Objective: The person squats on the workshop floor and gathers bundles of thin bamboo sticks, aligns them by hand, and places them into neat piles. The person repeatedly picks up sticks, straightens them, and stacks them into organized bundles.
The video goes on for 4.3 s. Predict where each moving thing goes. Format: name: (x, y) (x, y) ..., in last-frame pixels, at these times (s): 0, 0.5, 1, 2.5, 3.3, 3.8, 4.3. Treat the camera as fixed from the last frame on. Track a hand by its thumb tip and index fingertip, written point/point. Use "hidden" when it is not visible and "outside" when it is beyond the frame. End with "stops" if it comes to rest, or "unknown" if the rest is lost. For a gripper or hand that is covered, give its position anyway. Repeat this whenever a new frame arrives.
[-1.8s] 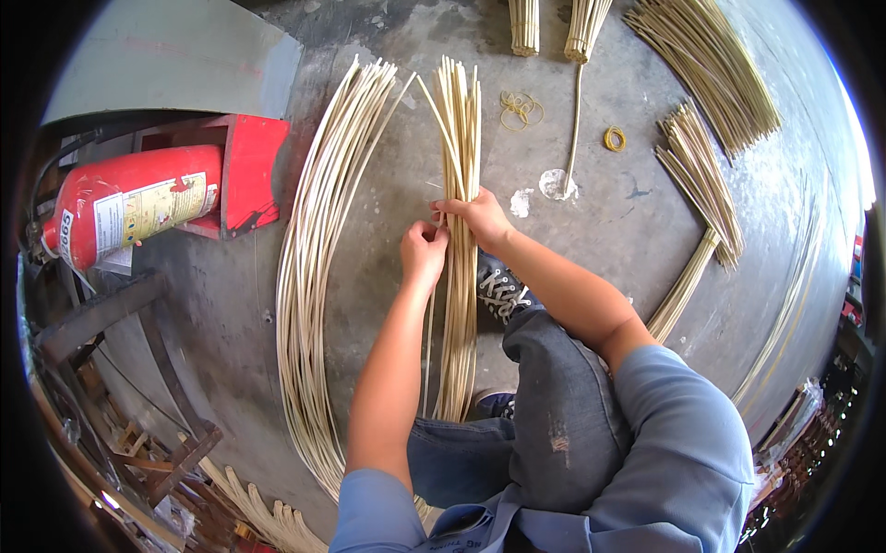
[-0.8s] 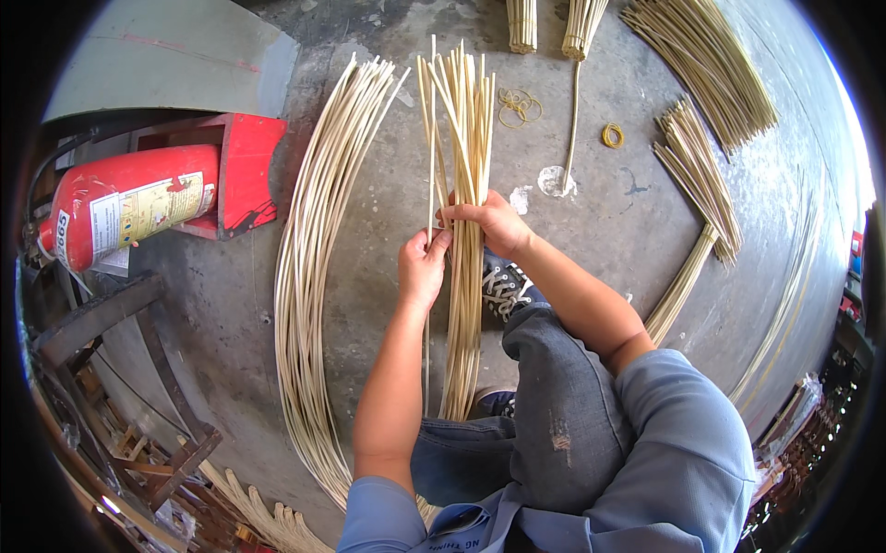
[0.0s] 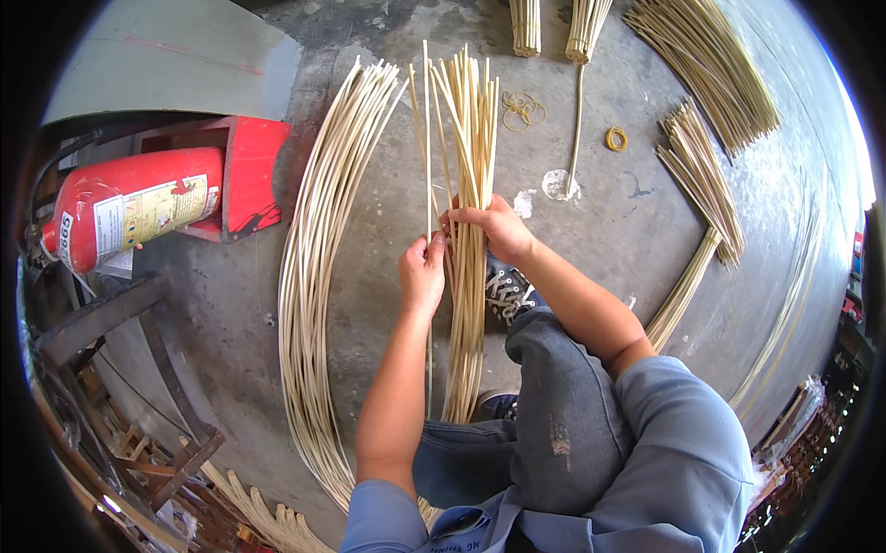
left hand: (440, 232)/(443, 238) (430, 229)/(439, 239) (432, 230)/(442, 243) (439, 227)/(444, 241) (453, 238)/(445, 238) (444, 230)/(435, 228) (458, 235)/(448, 234)

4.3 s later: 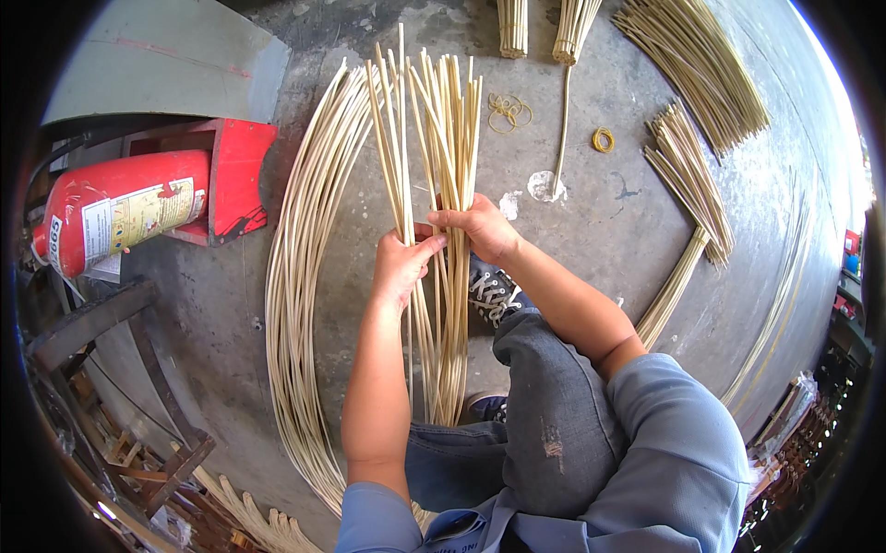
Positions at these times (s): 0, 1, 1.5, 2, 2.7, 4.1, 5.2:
long bundle of tan bamboo sticks: (451, 254) (452, 251) (450, 251) (451, 251) (452, 251) (414, 262) (409, 268)
right hand: (432, 217)/(436, 205) (434, 216)/(436, 204) (431, 218)/(433, 206) (440, 211)/(435, 204) (441, 213)/(439, 206) (435, 200)/(420, 193) (439, 208)/(432, 200)

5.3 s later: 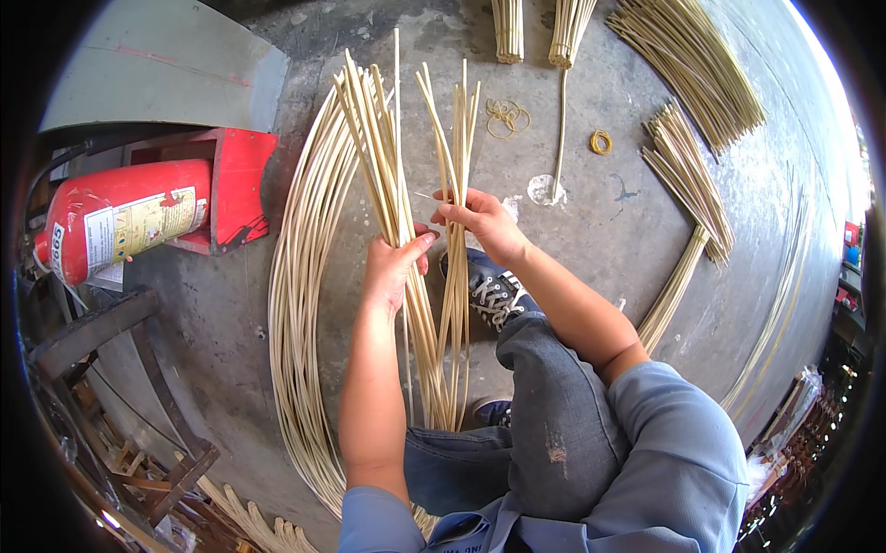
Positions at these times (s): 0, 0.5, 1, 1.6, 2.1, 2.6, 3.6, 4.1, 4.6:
long bundle of tan bamboo sticks: (414, 270) (418, 270) (418, 286) (431, 286) (432, 279) (428, 278) (392, 258) (389, 277) (397, 342)
left hand: (429, 235)/(426, 228) (437, 232)/(434, 226) (437, 230)/(432, 222) (442, 234)/(443, 225) (448, 242)/(449, 232) (438, 240)/(441, 228) (373, 238)/(338, 222) (414, 283)/(357, 275) (430, 312)/(403, 303)
right hand: (441, 207)/(433, 199) (434, 220)/(437, 209) (447, 220)/(446, 220) (437, 215)/(425, 198) (432, 218)/(427, 194) (437, 226)/(437, 205) (389, 202)/(391, 212) (391, 198)/(388, 211) (354, 205)/(349, 213)

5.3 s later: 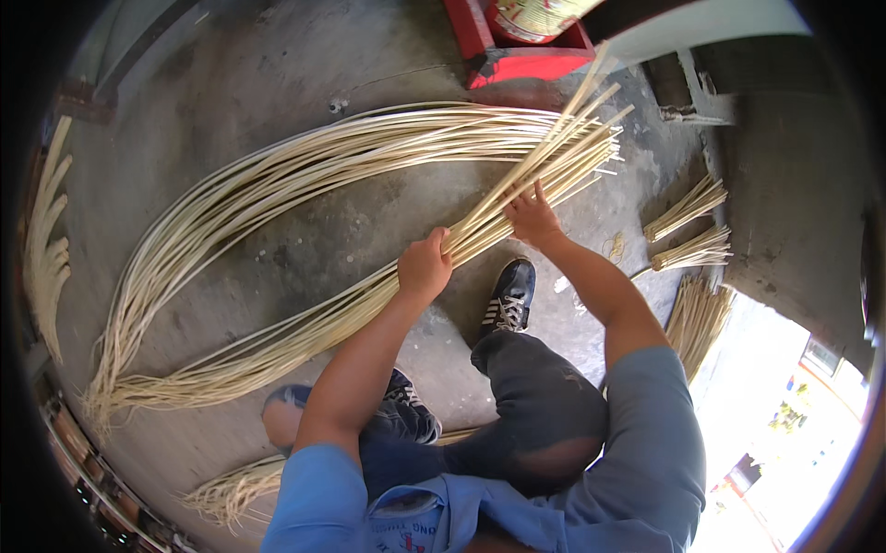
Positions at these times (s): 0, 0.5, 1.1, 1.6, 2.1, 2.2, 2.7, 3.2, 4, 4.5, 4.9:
small bunch of long bamboo sticks: (443, 246) (405, 339) (376, 386) (361, 523) outside outside outside (215, 543) outside outside hidden
left hand: (450, 250)/(448, 234) (460, 317)/(456, 310) (462, 369)/(458, 361) outside/(453, 533) outside outside outside outside outside/(333, 550) outside unknown
right hand: (509, 225)/(502, 191) (515, 213)/(504, 189) (521, 437)/(530, 409) outside/(637, 520) unknown

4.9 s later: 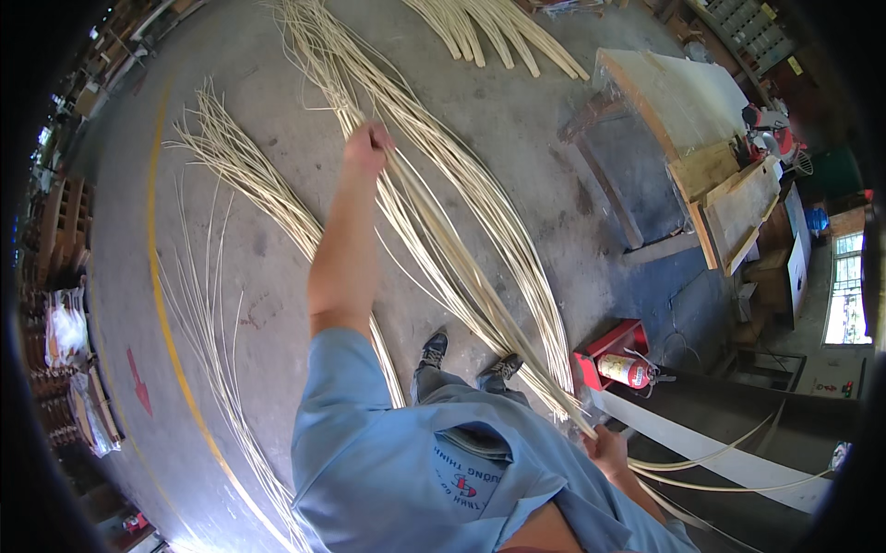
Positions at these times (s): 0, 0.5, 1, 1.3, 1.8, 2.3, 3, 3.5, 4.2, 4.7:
small bunch of long bamboo sticks: (415, 194) (397, 47) (452, 279) (442, 291) (422, 219) (462, 236) (461, 247) (525, 263) (536, 251) (536, 251)
left hand: (372, 118)/(372, 126) (332, 15)/(331, 18) (421, 239)/(418, 241) (403, 267)/(406, 266) (388, 178)/(389, 177) (339, 147)/(333, 145) (365, 236)/(377, 247) (459, 328)/(451, 335) (506, 330)/(493, 327) (629, 321)/(622, 318)
right hand: (583, 437)/(595, 442) (638, 389)/(641, 392) (599, 419)/(610, 412) (584, 422)/(596, 422) (587, 426)/(601, 424) (661, 391)/(666, 394) (709, 307)/(716, 314) (707, 343)/(718, 340) (590, 389)/(587, 386) (569, 470)/(561, 472)

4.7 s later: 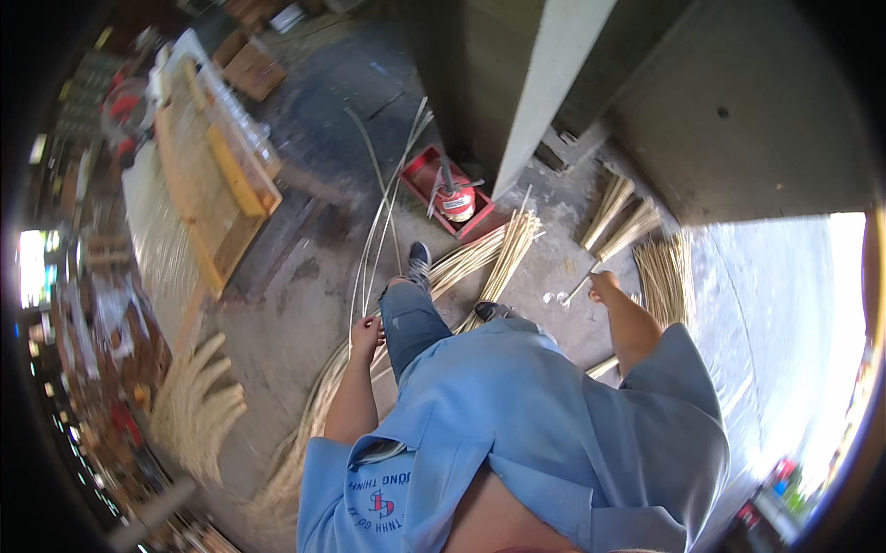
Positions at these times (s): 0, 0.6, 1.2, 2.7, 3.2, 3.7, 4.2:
long bundle of tan bamboo sticks: (498, 276) (498, 276) (498, 276) (498, 276) (498, 276) (498, 276) (528, 303)
curved bundle of pale bamboo sticks: (339, 366) (339, 366) (339, 366) (339, 366) (339, 366) (339, 366) (481, 299)
single long bamboo stick: hidden (507, 363) (507, 363) (507, 363) (537, 354) (519, 334) (495, 312)
left hand: (388, 308)/(389, 308) (411, 194)/(410, 198) (413, 183)/(409, 185) (483, 285)/(479, 277) (497, 290)/(496, 282) stops
right hand: (593, 268)/(597, 278) (512, 334)/(511, 339) (417, 339)/(412, 339) (504, 355)/(505, 361) (542, 343)/(544, 347) (526, 324)/(525, 326) (497, 300)/(503, 302)

